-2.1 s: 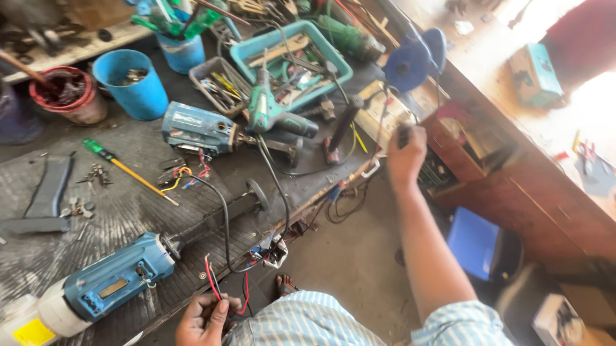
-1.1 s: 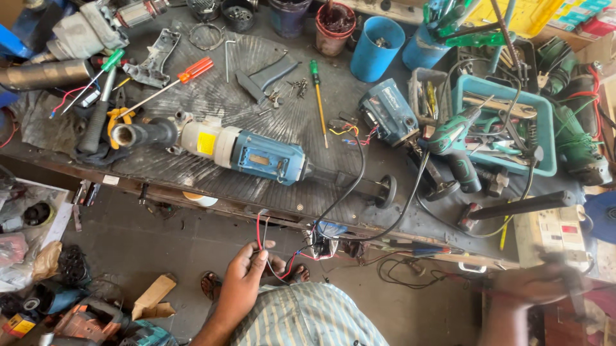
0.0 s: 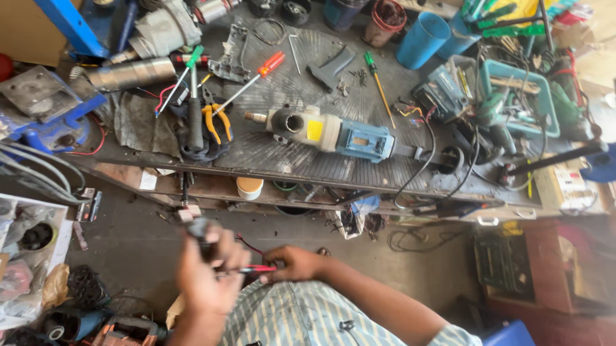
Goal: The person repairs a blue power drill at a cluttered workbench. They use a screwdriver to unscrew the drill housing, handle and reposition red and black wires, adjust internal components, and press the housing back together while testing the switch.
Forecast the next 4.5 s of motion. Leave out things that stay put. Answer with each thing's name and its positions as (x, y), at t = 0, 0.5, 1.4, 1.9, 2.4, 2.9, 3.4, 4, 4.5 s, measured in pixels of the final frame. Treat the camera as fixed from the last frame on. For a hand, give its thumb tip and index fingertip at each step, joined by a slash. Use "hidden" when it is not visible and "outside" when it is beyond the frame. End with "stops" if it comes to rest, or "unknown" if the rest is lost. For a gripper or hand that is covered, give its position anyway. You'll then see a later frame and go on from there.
red and black wires: (256, 269) (279, 257) (350, 195) (356, 164) (361, 163) (361, 163) (352, 173) (357, 167) (352, 173)
black power plug: (202, 235) (213, 271) hidden hidden hidden hidden hidden hidden hidden
left hand: (182, 229)/(212, 243) (195, 247)/(205, 243) (355, 207)/(349, 206) (359, 174)/(359, 173) stops
right hand: (261, 282)/(264, 271) (307, 267)/(304, 250) (369, 224)/(369, 216) (381, 183)/(384, 180) (380, 171)/(387, 164) (380, 173)/(382, 159) (372, 180)/(367, 185) (374, 172)/(380, 163) (369, 180)/(368, 184)

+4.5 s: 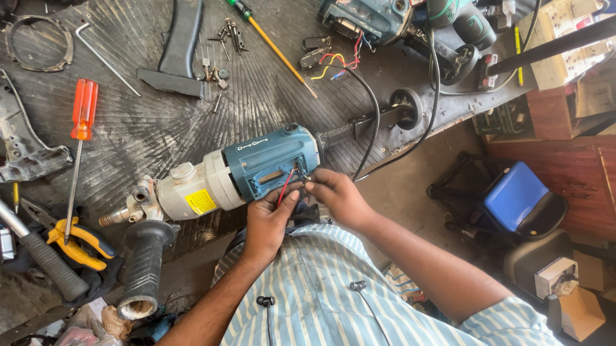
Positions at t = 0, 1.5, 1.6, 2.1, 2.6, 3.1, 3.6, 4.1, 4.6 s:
red and black wires: (285, 188) (288, 191) (290, 183) (300, 181) stops
left hand: (295, 195)/(300, 185) (281, 199)/(281, 193) (283, 190)/(289, 189) (298, 188)/(305, 188) (299, 189)/(305, 174) (295, 184)/(305, 175) stops
right hand: (310, 186)/(311, 190) (318, 181)/(321, 168) (314, 185)/(318, 167) (316, 179)/(308, 169) (312, 169)/(313, 172) (312, 183)/(315, 170) (315, 183)/(311, 183) (311, 188)/(312, 180) (326, 177)/(322, 173)

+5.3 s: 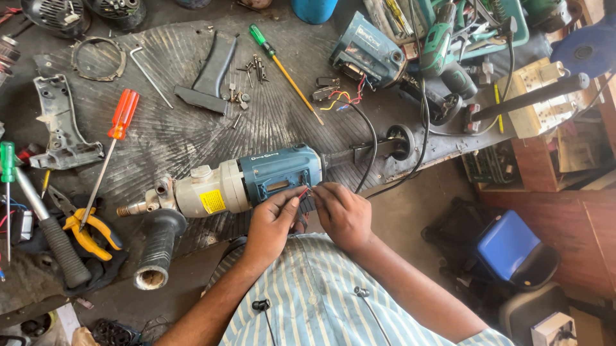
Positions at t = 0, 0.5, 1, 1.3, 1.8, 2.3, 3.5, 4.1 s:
blue and grey power drill: (243, 182) (243, 182) (244, 182) (253, 197) (250, 195) (250, 175) (250, 174) (259, 174)
red and black wires: (303, 195) (302, 199) (296, 217) stops
left hand: (296, 201)/(306, 192) (291, 221)/(292, 196) (273, 208)/(239, 155) (270, 232)/(243, 166) (254, 222)/(248, 166) (250, 121)/(245, 111) (313, 171)/(317, 159) (312, 170)/(314, 157)
right hand: (314, 196)/(315, 189) (320, 197)/(323, 189) (313, 188)/(307, 138) (319, 206)/(313, 157) (321, 207)/(318, 161) (321, 190)/(316, 142) stops

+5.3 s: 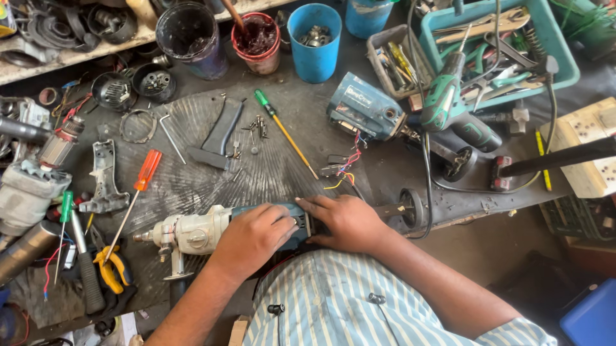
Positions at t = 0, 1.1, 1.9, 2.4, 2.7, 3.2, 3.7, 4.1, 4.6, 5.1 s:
small round brush cap: (254, 150) (254, 150) (254, 150) (254, 150) (254, 150) (260, 147) (303, 237) hidden hidden hidden
left hand: (291, 233)/(290, 224) (283, 242)/(289, 227) (284, 244)/(286, 233) (285, 243)/(289, 229) (284, 243)/(289, 224) (281, 242)/(287, 225) (276, 254)/(282, 237) (282, 277)/(290, 265) (288, 238)/(292, 227) (290, 237)/(292, 225)
right hand: (312, 245)/(299, 200) (311, 246)/(299, 199) (312, 246)/(298, 199) (310, 245)/(298, 200) (289, 187)/(288, 175) (251, 156)/(251, 152) (299, 243)/(302, 231) (306, 273)/(314, 256) (316, 243)/(318, 230) (321, 240)/(321, 227)

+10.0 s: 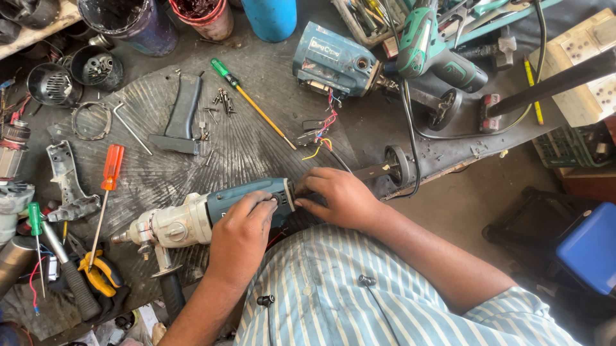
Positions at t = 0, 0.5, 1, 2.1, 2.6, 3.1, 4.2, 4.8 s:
blue and grey power drill: (210, 213) (210, 213) (210, 213) (205, 215) (194, 219) (197, 221) (212, 219) (215, 217)
left hand: (270, 213)/(271, 202) (272, 213)/(272, 201) (271, 215)/(270, 202) (261, 215)/(261, 202) (216, 207)/(223, 194) (217, 218)/(225, 211) (264, 106)/(246, 115) (265, 101)/(270, 111)
right hand: (300, 206)/(300, 194) (300, 206)/(300, 194) (299, 205)/(299, 193) (280, 209)/(271, 194) (276, 210)/(273, 196) (283, 211)/(269, 198) (273, 206)/(289, 203) (277, 208)/(286, 200)

